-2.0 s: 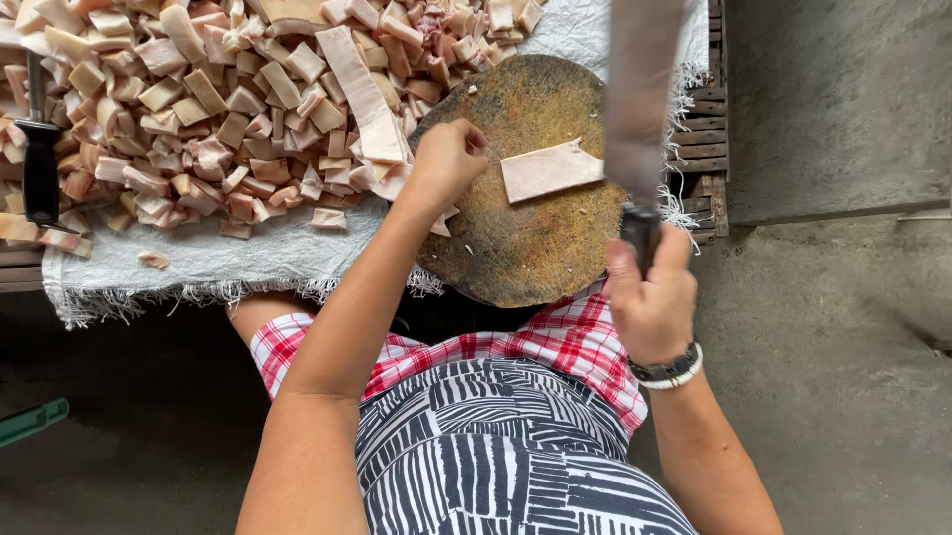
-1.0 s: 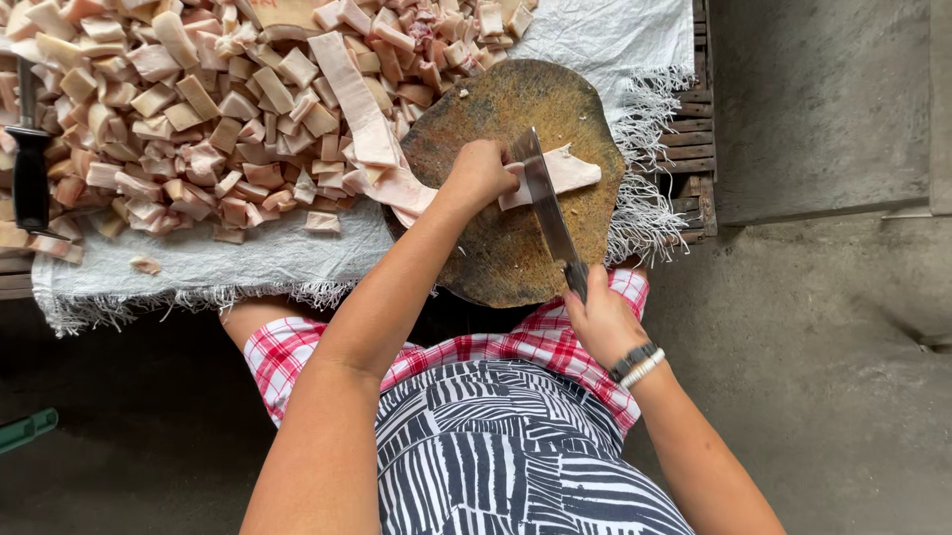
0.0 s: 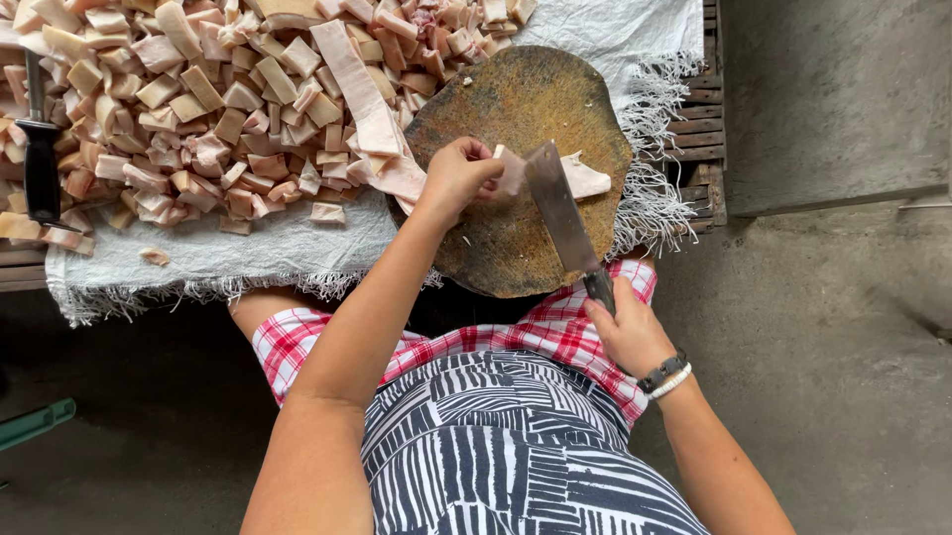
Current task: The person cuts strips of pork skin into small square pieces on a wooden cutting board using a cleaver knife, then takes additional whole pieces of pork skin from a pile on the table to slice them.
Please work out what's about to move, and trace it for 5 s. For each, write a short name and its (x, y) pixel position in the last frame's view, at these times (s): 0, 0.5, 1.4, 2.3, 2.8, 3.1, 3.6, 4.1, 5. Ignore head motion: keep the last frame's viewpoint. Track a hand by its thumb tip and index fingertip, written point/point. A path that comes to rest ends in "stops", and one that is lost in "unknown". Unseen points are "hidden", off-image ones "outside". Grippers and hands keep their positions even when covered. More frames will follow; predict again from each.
cleaver with black handle: (564, 220) (610, 147) (535, 171) (538, 215) (613, 159) (652, 146) (661, 174) (599, 196) (597, 185)
small pork skin piece: (509, 169) (516, 193) (532, 223) (502, 197) hidden hidden hidden hidden hidden
left hand: (501, 167)/(493, 161) (493, 194)/(483, 176) (531, 230)/(528, 222) (499, 209)/(493, 184) (539, 195)/(539, 159) (499, 136)/(514, 110) (509, 99)/(511, 90) (552, 179)/(542, 144) (558, 169)/(549, 147)
right hand: (589, 304)/(607, 300) (598, 274)/(621, 262) (560, 261)/(581, 255) (583, 299)/(603, 286) (620, 265)/(632, 262) (637, 259)/(651, 259) (639, 276)/(652, 278) (604, 281)/(621, 273) (608, 271)/(632, 263)

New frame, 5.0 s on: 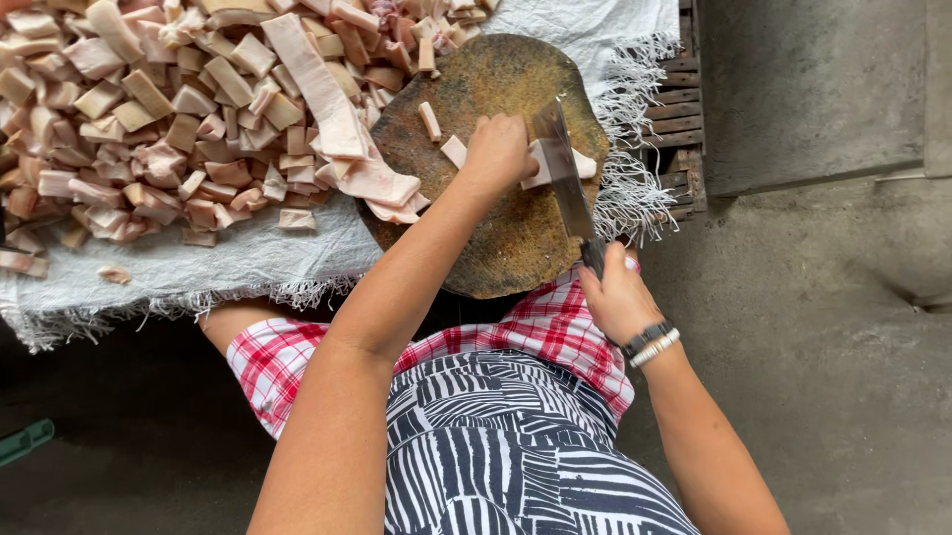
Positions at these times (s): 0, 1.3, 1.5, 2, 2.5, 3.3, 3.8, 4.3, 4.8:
cleaver with black handle: (565, 181) (577, 101) (566, 135) (583, 121) (561, 123) (525, 144) (542, 200) (595, 132) (523, 178)
small pork skin piece: hidden (519, 164) (514, 173) (515, 173) (521, 162) (507, 158) (499, 156) (508, 189) (505, 187)
left hand: (527, 165)/(517, 142) (513, 171)/(496, 161) (503, 193)/(488, 167) (484, 186)/(472, 153) (500, 185)/(495, 165) (523, 202)/(522, 192) (503, 167)/(494, 154) (479, 168)/(467, 154) (502, 195)/(494, 167)
right hand: (581, 269)/(606, 259) (578, 194)/(592, 193) (576, 241)/(590, 237) (579, 243)/(604, 237) (574, 234)/(591, 229) (548, 229)/(573, 220) (563, 284)/(589, 274) (579, 262)/(600, 255) (544, 273)/(564, 266)

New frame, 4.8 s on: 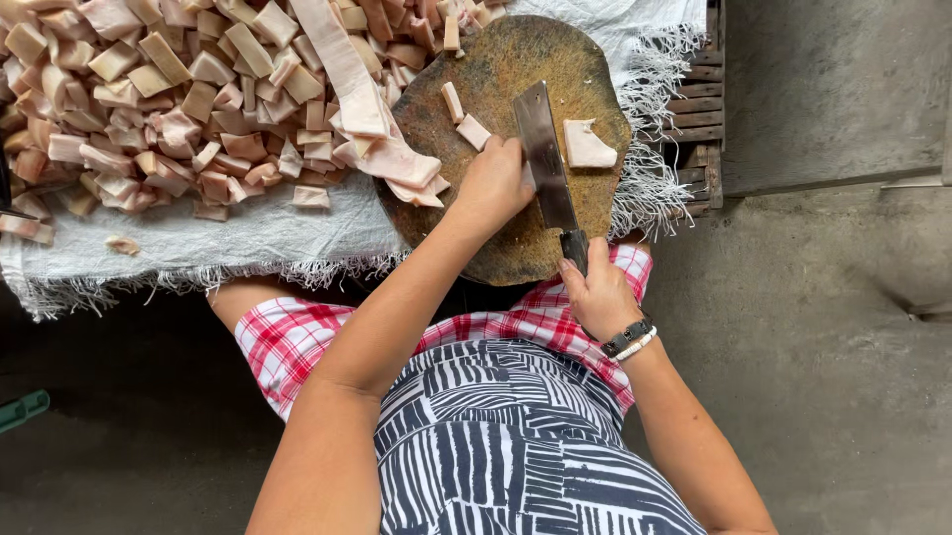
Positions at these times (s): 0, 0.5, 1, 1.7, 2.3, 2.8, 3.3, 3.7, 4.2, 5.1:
cleaver with black handle: (547, 166) (552, 192) (536, 111) (629, 53) (662, 69) (549, 150) (545, 183) (529, 147) (563, 97) (505, 117)
short wide pork skin strip: (588, 144) (588, 144) (588, 144) (588, 144) (600, 157) (513, 141) (512, 152) (524, 155) (510, 172) (516, 185)
small pork skin piece: (528, 175) (532, 192) (535, 194) hidden hidden hidden hidden hidden hidden hidden
left hand: (525, 183)/(518, 155) (545, 201)/(521, 176) (532, 202)/(527, 198) (474, 95)/(492, 86) (577, 167)/(569, 145) (499, 145)/(491, 112) (486, 133)/(480, 111) (530, 171)/(518, 162) (502, 176)/(486, 165) (512, 189)/(502, 187)
right hand: (564, 263)/(583, 257) (575, 295)/(593, 264) (561, 213)/(573, 197) (620, 164)/(638, 142) (643, 194)/(663, 179) (575, 249)/(588, 235) (575, 271)/(597, 258) (563, 238)/(583, 225) (574, 221)/(589, 215) (531, 207)/(554, 202)

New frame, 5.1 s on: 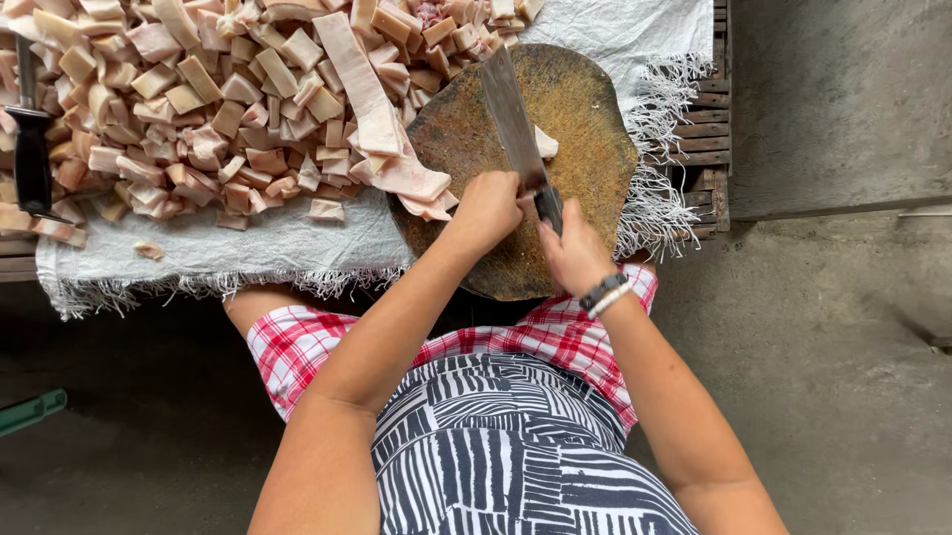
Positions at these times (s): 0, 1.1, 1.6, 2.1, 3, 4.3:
cleaver with black handle: (516, 131) (654, 138) (658, 148) (648, 118) (608, 148) (525, 103)
left hand: (521, 200)/(512, 198) (536, 178)/(557, 152) (506, 166)/(507, 163) unknown
right hand: (538, 218)/(561, 214) (666, 250)/(643, 246) (662, 261)/(645, 251) (673, 240)/(651, 238) (637, 272)/(678, 253) (537, 249)/(575, 241)

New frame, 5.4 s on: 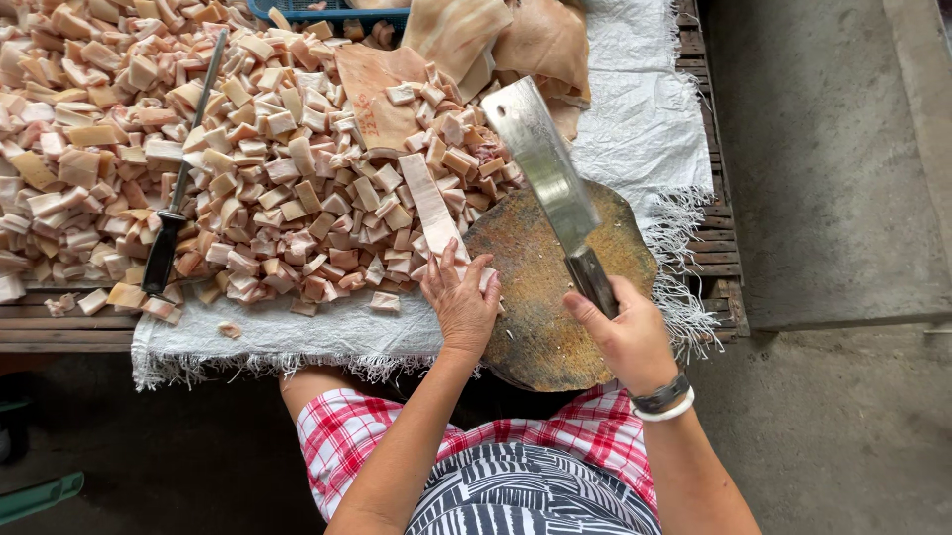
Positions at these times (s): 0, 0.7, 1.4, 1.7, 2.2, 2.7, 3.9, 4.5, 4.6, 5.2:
cleaver with black handle: (546, 178) (607, 185) (621, 188) (586, 212) (563, 264) (578, 256) (583, 319) (569, 251) (551, 268) (568, 282)
long flat pork skin strip: (431, 205) (431, 205) (431, 205) (431, 205) (423, 201) (421, 163) (426, 211) stops
narrow pork skin strip: (482, 276) (482, 276) (482, 276) (482, 276) (482, 276) (482, 276) (554, 325) (515, 280) (514, 278) (504, 276)
left hand: (499, 279)/(490, 263) (501, 279)/(492, 263) (499, 276)/(489, 260) (493, 270)/(464, 244) (460, 256)/(413, 226) (418, 189)/(407, 159) (538, 322)/(533, 303) (486, 290)/(480, 287) stops
right hand: (577, 296)/(586, 300) (663, 276)/(622, 320) (609, 341)/(585, 317) (588, 325)/(587, 324) (583, 344)/(602, 324) (591, 336)/(608, 324) (589, 388)/(599, 377) (588, 339)/(601, 324) (577, 343)/(592, 330) (593, 365)/(609, 357)

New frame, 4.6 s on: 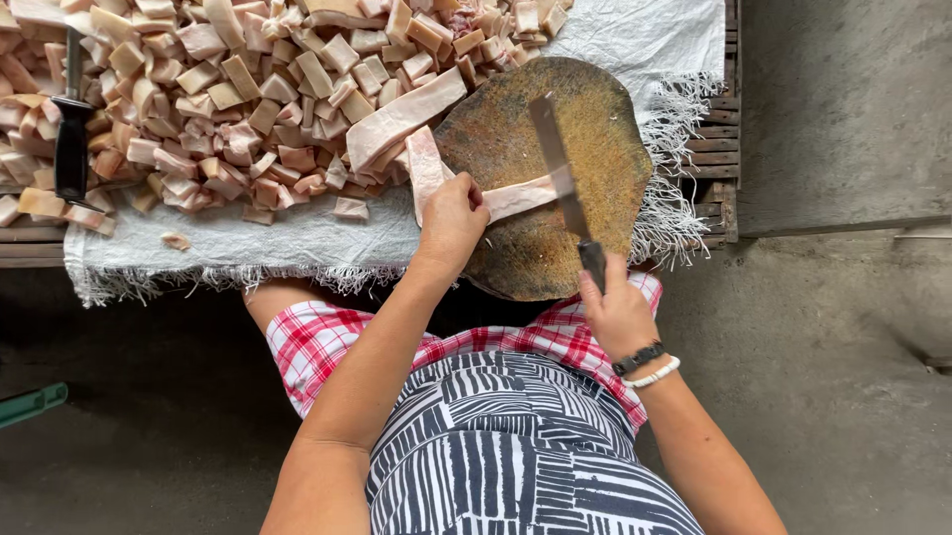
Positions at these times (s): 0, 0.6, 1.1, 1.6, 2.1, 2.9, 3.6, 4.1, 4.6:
cleaver with black handle: (562, 181) (581, 200) (571, 184) (670, 142) (639, 134) (672, 149) (671, 151) (568, 198) (566, 218)
narrow pork skin strip: (519, 196) (509, 193) (510, 198) (521, 183) (516, 184) (524, 190) (534, 186) (523, 190) (539, 192)
left hand: (480, 206)/(474, 201) (475, 210)/(469, 204) (479, 213)/(472, 208) (497, 199)/(492, 194) (498, 201)/(491, 196) (502, 204)/(495, 198) (512, 198)/(505, 192) (512, 205)/(503, 199) (524, 208)/(511, 198)
right hand: (584, 273)/(602, 257) (600, 297)/(618, 288) (616, 285)/(633, 268) (632, 275)/(647, 270) (623, 262)/(639, 260) (642, 280)/(656, 277) (658, 262)/(670, 266) (599, 282)/(617, 280) (595, 298)/(617, 286)

